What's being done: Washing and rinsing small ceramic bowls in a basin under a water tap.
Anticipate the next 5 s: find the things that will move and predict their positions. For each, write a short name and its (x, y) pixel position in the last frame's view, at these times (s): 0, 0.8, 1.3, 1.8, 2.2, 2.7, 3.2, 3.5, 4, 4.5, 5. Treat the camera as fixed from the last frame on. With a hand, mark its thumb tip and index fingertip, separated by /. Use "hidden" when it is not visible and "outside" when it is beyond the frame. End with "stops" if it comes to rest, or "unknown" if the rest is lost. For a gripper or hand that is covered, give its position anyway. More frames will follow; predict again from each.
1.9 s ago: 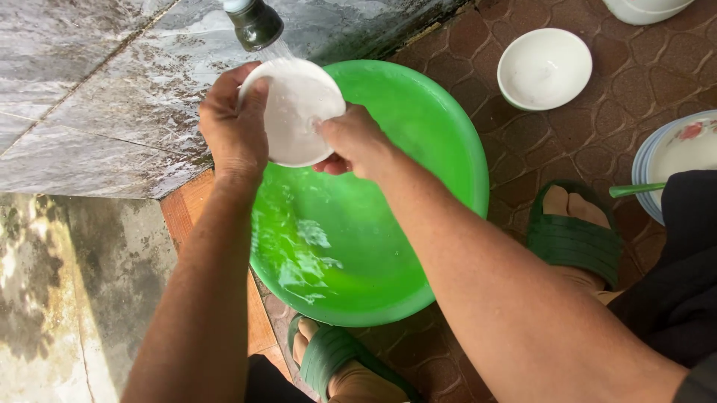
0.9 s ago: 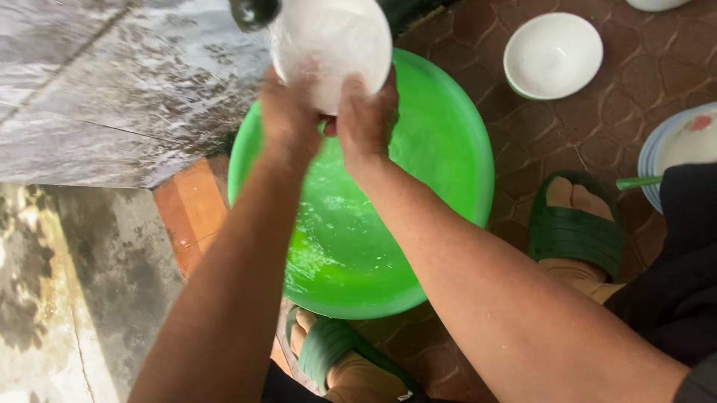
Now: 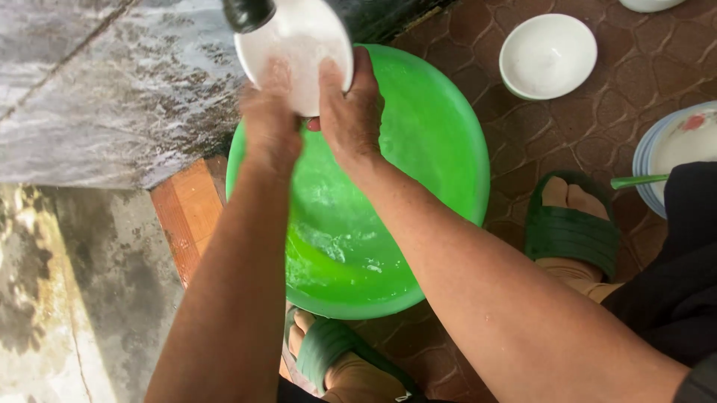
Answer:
small white ceramic bowl: (295, 54) (279, 68) (299, 75) (322, 66) (314, 84) (286, 98) (296, 79) (298, 54) (296, 76) (327, 54) (309, 44)
left hand: (286, 64)/(286, 58) (264, 89)/(258, 82) (284, 91)/(283, 87) (305, 87)/(292, 77) (295, 94)/(277, 73) (258, 101)/(252, 71) (306, 101)/(309, 100) (287, 83)/(299, 78) (271, 72)/(268, 54) (323, 94)/(332, 81) (300, 58)/(310, 49)
right hand: (322, 61)/(327, 52) (304, 92)/(302, 80) (316, 85)/(320, 89) (348, 77)/(354, 69) (347, 101)/(349, 85) (306, 112)/(311, 116) (322, 94)/(322, 77) (322, 74)/(326, 59) (317, 84)/(314, 93) (350, 77)/(356, 59) (327, 59)/(341, 50)

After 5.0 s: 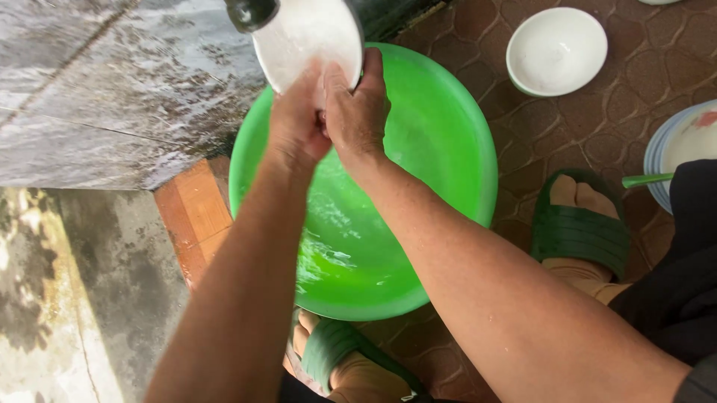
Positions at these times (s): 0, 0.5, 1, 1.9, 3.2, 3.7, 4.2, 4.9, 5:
small white ceramic bowl: (309, 43) (324, 56) (294, 69) (289, 48) (307, 53) (296, 64) (303, 84) (283, 69) (280, 68)
left hand: (300, 57)/(310, 47) (330, 90)/(339, 80) (264, 67)/(254, 40) (289, 75)/(272, 67) (314, 84)/(317, 84) (287, 85)/(286, 83) (300, 111)/(304, 107) (276, 69)/(279, 63) (287, 66)/(289, 66)
right hand: (328, 57)/(341, 48) (353, 69)/(359, 49) (319, 75)/(324, 83) (317, 71)/(331, 54) (326, 76)/(321, 78) (318, 79)/(324, 78) (328, 97)/(331, 93) (306, 76)/(307, 80) (314, 80)/(317, 72)

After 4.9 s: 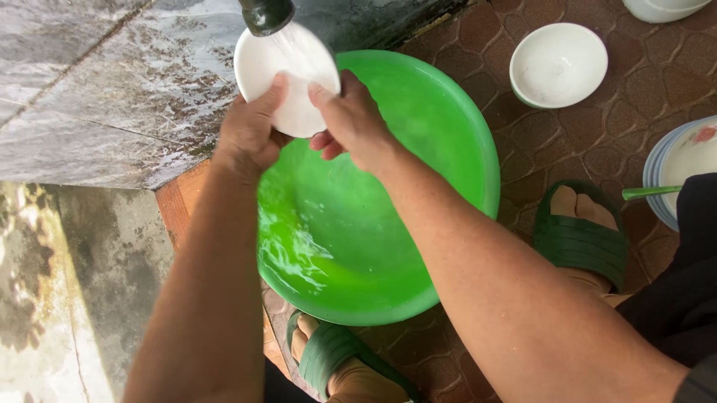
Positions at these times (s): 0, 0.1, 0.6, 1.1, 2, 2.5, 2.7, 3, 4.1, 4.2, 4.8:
small white ceramic bowl: (287, 78) (284, 78) (304, 77) (294, 88) (286, 86) (285, 103) (293, 94) (305, 84) (308, 119) (302, 100) (302, 89)
left hand: (279, 78)/(283, 72) (290, 75)/(292, 75) (273, 57)/(265, 41) (307, 111)/(280, 104) (321, 117)/(305, 79) (303, 87)/(294, 95) (324, 90)/(310, 97) (322, 97)/(311, 76) (278, 91)/(285, 73) (266, 95)/(256, 71) (269, 99)/(266, 54)
right hand: (310, 86)/(310, 90) (317, 90)/(320, 82) (326, 98)/(323, 96) (331, 94)/(335, 83) (330, 69)/(315, 75) (317, 84)/(310, 97) (322, 78)/(318, 92) (336, 70)/(332, 85) (328, 119)/(335, 103) (327, 114)/(333, 93) (318, 92)/(321, 98)

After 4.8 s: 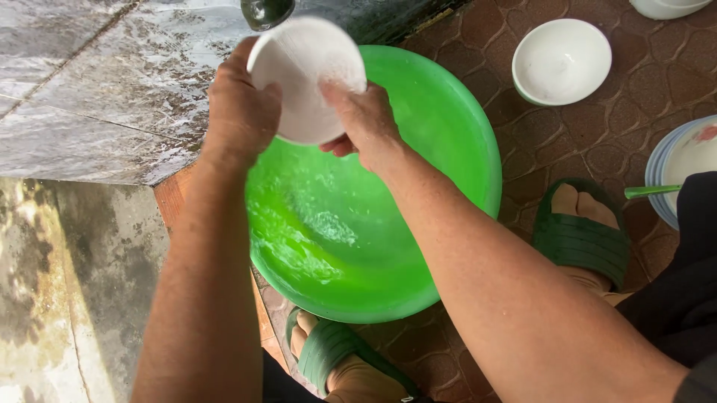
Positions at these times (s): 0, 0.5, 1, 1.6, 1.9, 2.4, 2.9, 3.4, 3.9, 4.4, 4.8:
small white ceramic bowl: (306, 79) (338, 51) (339, 79) (313, 81) (332, 59) (319, 56) (330, 55) (336, 61) (333, 75) (335, 83) (334, 64)
left hand: (271, 89)/(270, 43) (311, 49)/(310, 51) (324, 54)/(291, 27) (271, 31)/(305, 29) (276, 30)/(311, 22) (269, 13)/(313, 13) (260, 18)/(301, 25) (275, 35)/(284, 35) (272, 59)/(300, 66) (277, 57)/(306, 76) (270, 45)/(298, 60)
right hand: (322, 82)/(325, 89) (365, 73)/(366, 63) (366, 100)/(361, 94) (326, 119)/(321, 124) (332, 102)/(325, 106) (324, 98)/(322, 107) (329, 99)/(328, 104) (336, 106)/(336, 111) (338, 118)/(337, 122) (336, 120)/(337, 129) (337, 111)/(335, 116)

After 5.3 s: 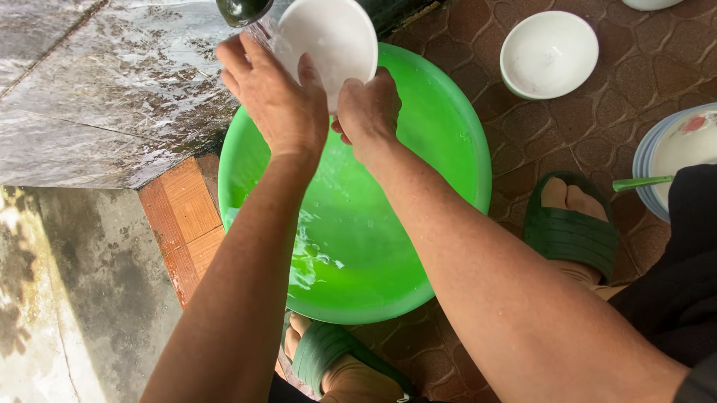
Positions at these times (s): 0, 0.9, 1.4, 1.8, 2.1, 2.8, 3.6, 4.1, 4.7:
small white ceramic bowl: (326, 50) (292, 62) (278, 114) (264, 104) (347, 115) (340, 145) outside outside outside
left hand: (304, 58)/(259, 33) (315, 69)/(313, 68) (246, 82)/(278, 81) (243, 75)/(249, 64) (348, 141)/(342, 127) (359, 211)/(322, 131) (453, 150)/(453, 94) (473, 149)/(470, 101) (423, 159)/(409, 124)
right hand: (352, 86)/(353, 78) (321, 72)/(317, 85) (298, 113)/(310, 132) (307, 96)/(299, 73) (390, 96)/(368, 66) (330, 139)/(317, 153) outside outside outside

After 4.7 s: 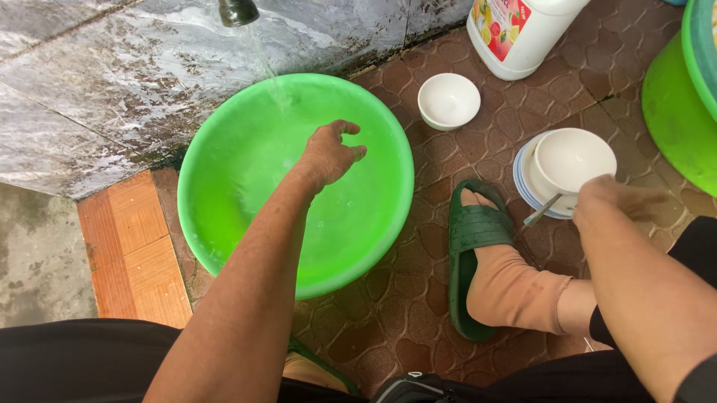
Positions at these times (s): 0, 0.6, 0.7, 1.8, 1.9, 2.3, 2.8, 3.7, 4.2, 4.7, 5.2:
small white ceramic bowl: (449, 101) (448, 96) (449, 98) (274, 65) (262, 72) (281, 47) (254, 60) (263, 59) (283, 61) (284, 74) (269, 78)
left hand: (364, 152)/(354, 129) (327, 198)/(317, 175) (327, 202)/(317, 180) (231, 62)/(240, 46) (228, 72)/(243, 59) (237, 48)/(255, 34) (217, 54)/(246, 40) (220, 53)/(250, 41) (238, 59)/(271, 53) (243, 66)/(274, 59) (228, 65)/(263, 57)
right hand: (605, 179)/(645, 185) (427, 134)/(433, 123) (428, 129)/(433, 123) (282, 128)/(256, 96) (293, 137)/(255, 106) (292, 115)/(266, 83) (263, 137)/(247, 108) (268, 141)/(240, 97) (292, 134)/(256, 89) (265, 139)/(289, 104) (258, 171)/(257, 123)

